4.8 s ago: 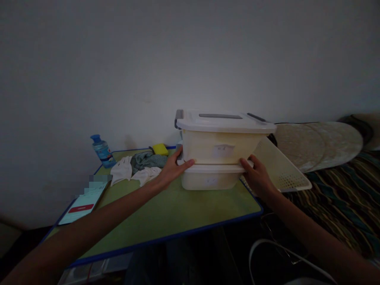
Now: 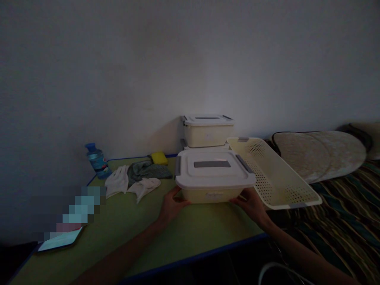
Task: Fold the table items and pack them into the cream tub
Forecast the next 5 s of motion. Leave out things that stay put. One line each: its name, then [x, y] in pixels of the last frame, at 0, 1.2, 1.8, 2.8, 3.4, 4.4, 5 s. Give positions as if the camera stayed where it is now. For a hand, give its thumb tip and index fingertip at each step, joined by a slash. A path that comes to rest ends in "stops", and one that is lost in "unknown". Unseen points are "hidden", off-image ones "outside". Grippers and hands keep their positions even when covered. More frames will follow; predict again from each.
white lid with grey handle: [214, 167] [213, 170] [214, 170] [213, 169] [213, 169] [215, 168] [220, 131]
left hand: [190, 199]/[186, 186] [185, 168]/[183, 156] [185, 168]/[184, 158] [185, 168]/[183, 155] [179, 173]/[180, 159] unknown

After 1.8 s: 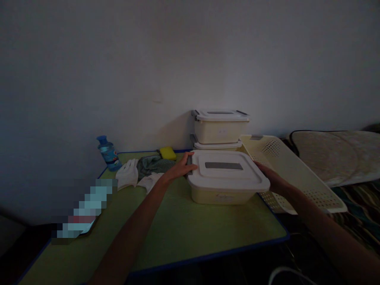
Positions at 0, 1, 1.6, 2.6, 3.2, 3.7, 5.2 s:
white lid with grey handle: [226, 169] [225, 168] [225, 168] [227, 167] [237, 127] [227, 116] [222, 113]
left hand: [197, 166]/[195, 155] [197, 166]/[194, 152] [191, 170]/[190, 156] unknown
right hand: [252, 163]/[244, 160] [240, 167]/[237, 159] [241, 166]/[237, 158] [259, 187]/[260, 169] [267, 145]/[275, 127] unknown

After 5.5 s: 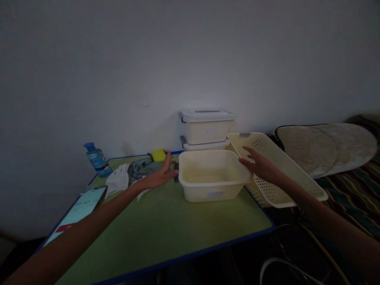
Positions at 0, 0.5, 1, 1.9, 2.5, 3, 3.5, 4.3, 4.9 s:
white glove: [141, 188] [141, 188] [141, 188] [138, 185] [145, 189] [143, 193] [141, 179] [139, 163] [139, 163]
grey-green cleaning cloth: [144, 167] [144, 167] [144, 167] [144, 167] [144, 167] [146, 173] [135, 200] [136, 203] [140, 200]
left hand: [178, 170]/[170, 150] [193, 202]/[191, 179] [195, 200]/[190, 178] [141, 178]/[145, 174] [152, 194]/[153, 185] [145, 193]/[148, 189] unknown
right hand: [237, 158]/[239, 147] [250, 175]/[239, 170] [244, 184]/[239, 176] [186, 215]/[173, 214] [159, 180]/[156, 172] [156, 180]/[157, 178] [148, 198]/[156, 198] [151, 193]/[155, 196] [155, 186]/[158, 186]

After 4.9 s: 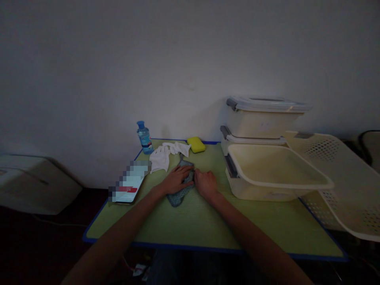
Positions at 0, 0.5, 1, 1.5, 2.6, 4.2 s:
grey-green cleaning cloth: [180, 183] [178, 186] [204, 164] [203, 138] [207, 160] [190, 195]
left hand: [194, 184]/[193, 175] [182, 185]/[193, 174] unknown
right hand: [195, 174]/[196, 174] [195, 185]/[193, 184] [220, 135]/[222, 132] [237, 107]/[232, 110] [235, 128]/[247, 133] [227, 215]/[221, 216]

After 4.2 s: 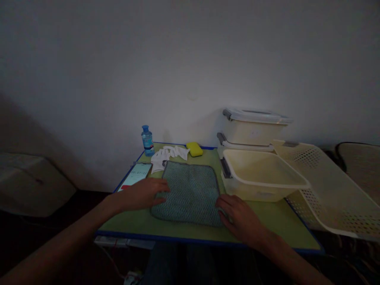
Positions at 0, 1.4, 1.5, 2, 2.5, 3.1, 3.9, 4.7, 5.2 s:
grey-green cleaning cloth: [188, 193] [190, 195] [190, 195] [190, 195] [190, 195] [191, 213] [185, 202] stops
right hand: [221, 210]/[215, 211] [195, 173]/[199, 165] [195, 172]/[199, 165] [193, 193]/[193, 180] [208, 209]/[206, 189] [241, 244]/[216, 223] [216, 194]/[220, 202] [216, 191]/[211, 181] [189, 203]/[191, 187]

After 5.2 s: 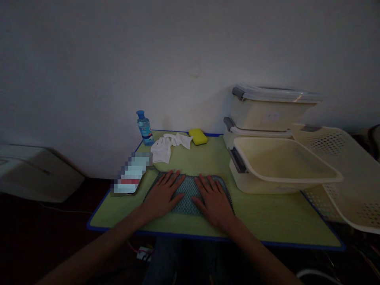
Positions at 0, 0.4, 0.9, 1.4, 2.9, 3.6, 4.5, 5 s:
left hand: [182, 194]/[185, 176] [179, 194]/[181, 176] [179, 194]/[180, 175] [183, 191]/[181, 170] [217, 179]/[218, 182] [219, 180]/[220, 183] [214, 190]/[218, 179] [194, 202]/[198, 182]
right hand: [194, 196]/[196, 179] [199, 196]/[201, 179] [202, 197]/[212, 178] [229, 193]/[225, 178] [232, 192]/[227, 185] [229, 192]/[222, 187] [226, 194]/[213, 184] [224, 196]/[209, 184]

